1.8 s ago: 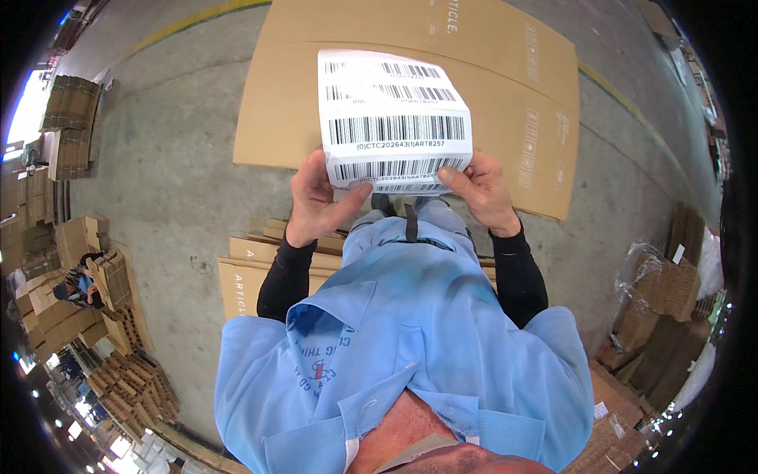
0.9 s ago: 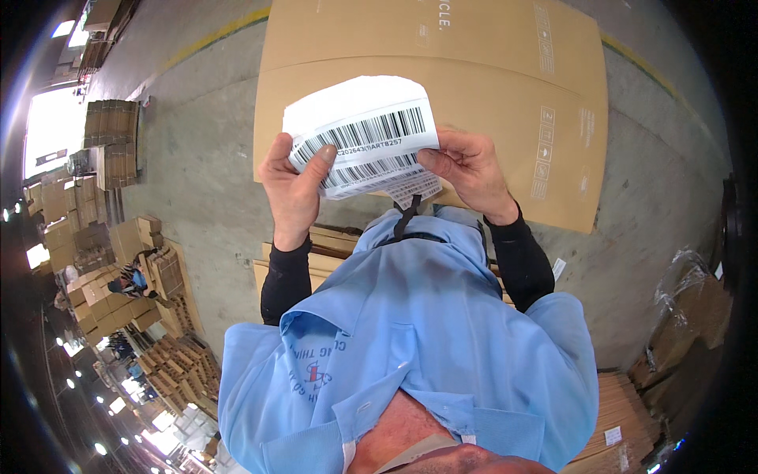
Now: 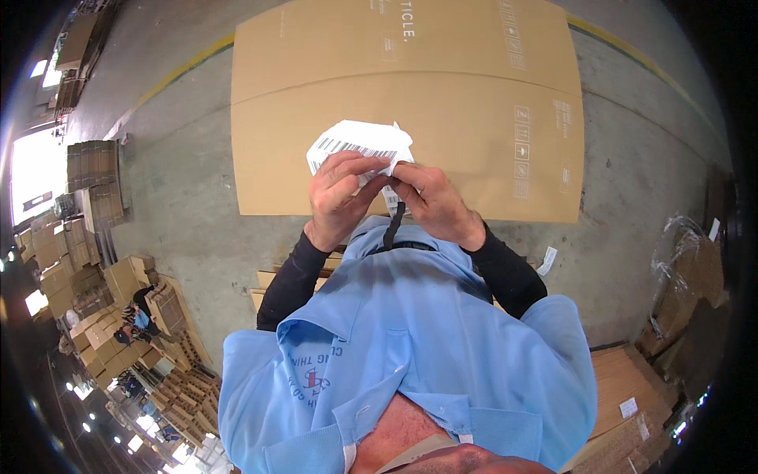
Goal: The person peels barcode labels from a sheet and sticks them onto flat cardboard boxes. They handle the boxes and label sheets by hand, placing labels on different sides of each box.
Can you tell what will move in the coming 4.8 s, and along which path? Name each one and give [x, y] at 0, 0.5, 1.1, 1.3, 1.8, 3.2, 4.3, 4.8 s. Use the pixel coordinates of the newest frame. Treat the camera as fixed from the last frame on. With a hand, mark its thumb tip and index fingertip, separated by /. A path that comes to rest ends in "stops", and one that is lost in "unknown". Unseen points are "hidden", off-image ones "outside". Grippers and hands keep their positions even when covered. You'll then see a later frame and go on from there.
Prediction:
white barcode label sheet: [359, 152] [364, 157] [370, 138] [380, 154] [388, 179] stops
white barcode label: [353, 149] [343, 158] [238, 171] [244, 166] [343, 199] [394, 110] [399, 66] [398, 67]
white barcode label: hidden hidden [367, 137] [380, 144] [398, 189] stops
white barcode label: hidden hidden [364, 150] [375, 157] hidden [403, 210] stops
left hand: [384, 178]/[365, 186] [376, 176]/[368, 176] [210, 194]/[208, 209] [268, 192]/[254, 227] [370, 213]/[339, 237] [382, 86]/[374, 73] [397, 47]/[392, 44] [398, 47]/[392, 45]
right hand: [395, 184]/[385, 177] [395, 185]/[391, 182] [384, 119]/[382, 121] [373, 95]/[377, 101] [378, 191]/[380, 203] [406, 134]/[405, 142] [401, 83]/[401, 88] [399, 83]/[400, 88]

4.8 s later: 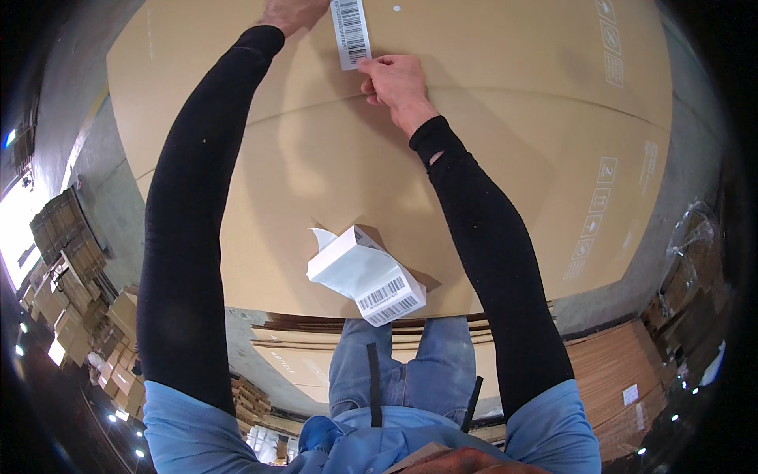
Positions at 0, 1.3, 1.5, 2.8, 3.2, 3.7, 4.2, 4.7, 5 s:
white barcode label sheet: [366, 275] [366, 275] [366, 275] [366, 275] [366, 275] [363, 265] [347, 289] [363, 270] [374, 274]
white barcode label: [351, 30] [351, 34] [350, 32] [355, 44] [351, 35] stops
left hand: outside outside outside [404, 12]/outside [368, 151]/[353, 122] [313, 273]/[304, 269] [347, 331]/[330, 317] [310, 272]/[292, 269] [341, 299]/[306, 293]
right hand: [358, 63]/[360, 72] [358, 60]/[361, 70] [360, 61]/[363, 71] [504, 131]/[514, 117] [499, 127]/[510, 113] [477, 141]/[491, 125] [377, 282]/[376, 252] [411, 287]/[418, 240] [430, 288]/[432, 262]

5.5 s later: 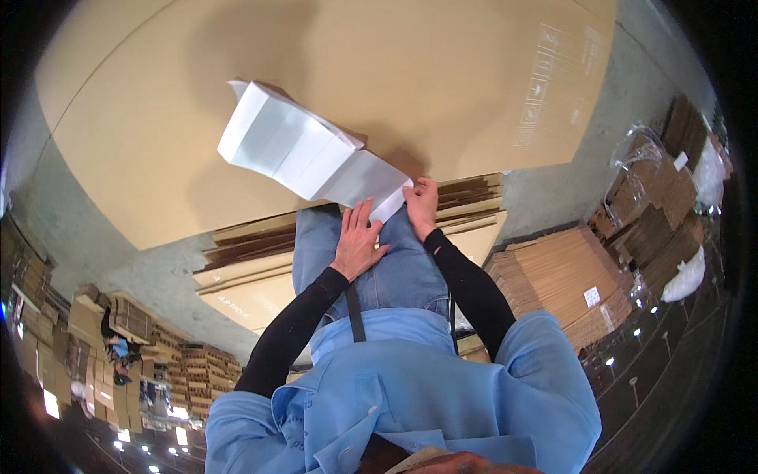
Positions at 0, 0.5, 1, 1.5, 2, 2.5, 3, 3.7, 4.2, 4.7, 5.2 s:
white barcode label sheet: [314, 152] [359, 171] [526, 162] [550, 137] [539, 127] [481, 119] [507, 145] stops
white barcode label: hidden hidden [561, 182] [577, 157] [576, 153] [563, 141] [648, 71] [532, 167] [563, 171] [575, 133] [569, 119]
white barcode label: hidden hidden [547, 210] [560, 179] [529, 172] [496, 166] [440, 101] [440, 101] [440, 101] hidden hidden
left hand: [385, 247]/[377, 228] [399, 231]/[410, 215] [481, 103]/[480, 90] [557, 148]/[565, 143] [541, 165]/[543, 168] [501, 113]/[499, 127] outside [529, 194]/[532, 182] [539, 143]/[531, 132] [587, 116]/[575, 105] [578, 96]/[575, 89]
right hand: [403, 187]/[418, 180] [475, 165]/[470, 131] [535, 195]/[517, 171] [555, 172]/[547, 163] [542, 176]/[539, 167] [513, 168]/[504, 148] [483, 109]/[493, 91] [534, 185]/[523, 184] [557, 193]/[548, 187] [555, 151]/[546, 151] [553, 129]/[543, 132]

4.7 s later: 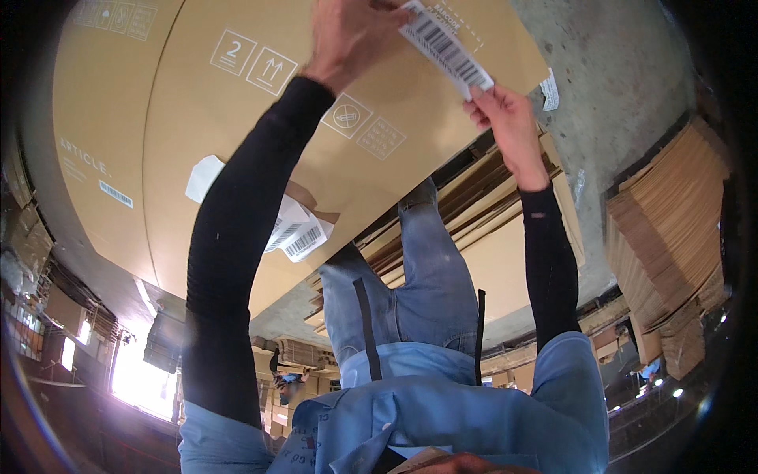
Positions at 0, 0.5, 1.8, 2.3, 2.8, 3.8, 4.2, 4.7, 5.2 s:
white barcode label sheet: [284, 223] [284, 223] [284, 223] [284, 223] [284, 223] [284, 223] [284, 223] [253, 208] [246, 290]
white barcode label: [116, 194] [116, 194] [116, 194] [116, 194] [116, 194] [116, 194] [116, 194] [116, 194] [121, 212]
white barcode label: [447, 50] [458, 19] [443, 19] [444, 21] [444, 21] [452, 30] [412, 25] stops
large flat cardboard box: [243, 107] [243, 107] [243, 107] [243, 107] [243, 107] [243, 107] [243, 107] [243, 107] [235, 126]
left hand: [419, 7]/[399, 10] outside outside outside outside [447, 72]/[429, 40] [366, 89]/[334, 68] [264, 227]/[259, 232] [254, 301]/[250, 301]
right hand: [473, 91]/[466, 101] [472, 48]/[471, 62] [467, 54]/[472, 68] [467, 54]/[470, 67] [462, 51]/[472, 61] [517, 64]/[513, 80] [521, 83]/[516, 91] [410, 163]/[419, 157] [435, 156]/[433, 153]

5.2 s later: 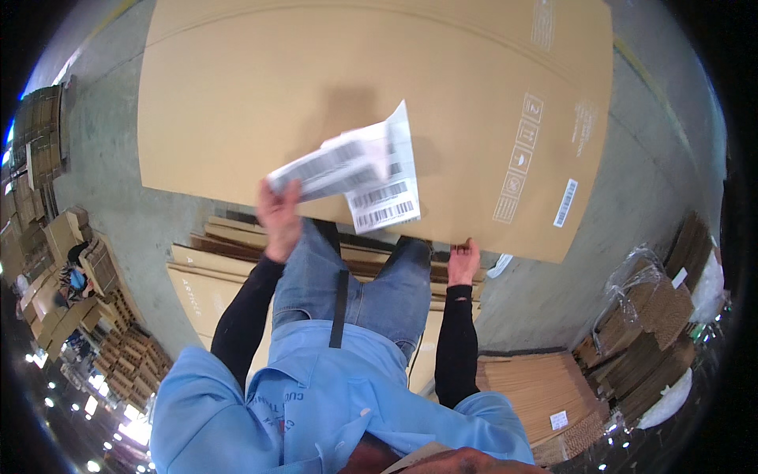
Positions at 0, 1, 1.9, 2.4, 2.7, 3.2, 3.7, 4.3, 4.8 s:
white barcode label sheet: [361, 172] hidden [37, 293] [120, 216] [156, 234] [228, 190] [288, 177] [259, 159] [294, 175]
white barcode label: [566, 203] [561, 280] hidden hidden hidden hidden hidden hidden hidden
white barcode label: hidden hidden hidden hidden hidden hidden hidden [217, 212] [249, 162]
large flat cardboard box: [379, 77] [286, 96] [291, 18] outside outside [350, 55] stops
left hand: [290, 183]/[283, 177] [284, 161]/[291, 160] [35, 271]/[32, 263] [139, 229]/[125, 233] [174, 251]/[164, 245] [217, 253]/[212, 250] [207, 221]/[208, 224] [191, 263]/[175, 247] [257, 258]/[196, 264]
right hand: [473, 239]/[470, 237] [457, 341]/[502, 334] unknown

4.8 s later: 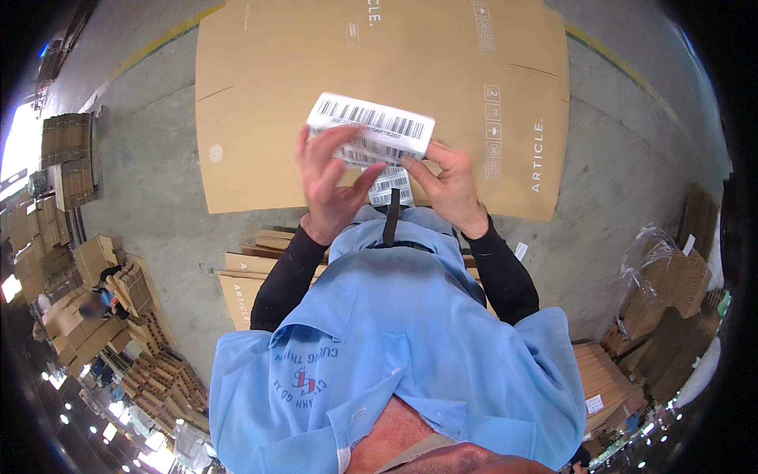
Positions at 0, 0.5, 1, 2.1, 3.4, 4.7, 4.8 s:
white barcode label sheet: [374, 142] [402, 152] [389, 166] [369, 142] stops
white barcode label: [372, 120] [415, 146] [404, 159] [379, 142] [343, 48] [350, 32] [349, 32]
left hand: [374, 157]/[347, 156] [428, 170]/[413, 175] [408, 150]/[408, 147] [382, 160]/[360, 163] [338, 27]/[334, 23] [346, 14]/[339, 12] [346, 15]/[339, 12]
right hand: [406, 162]/[399, 145] [429, 177]/[428, 165] [425, 182]/[425, 169] [390, 148]/[380, 160] [343, 64]/[337, 71] [347, 44]/[342, 49] [347, 45]/[342, 50]

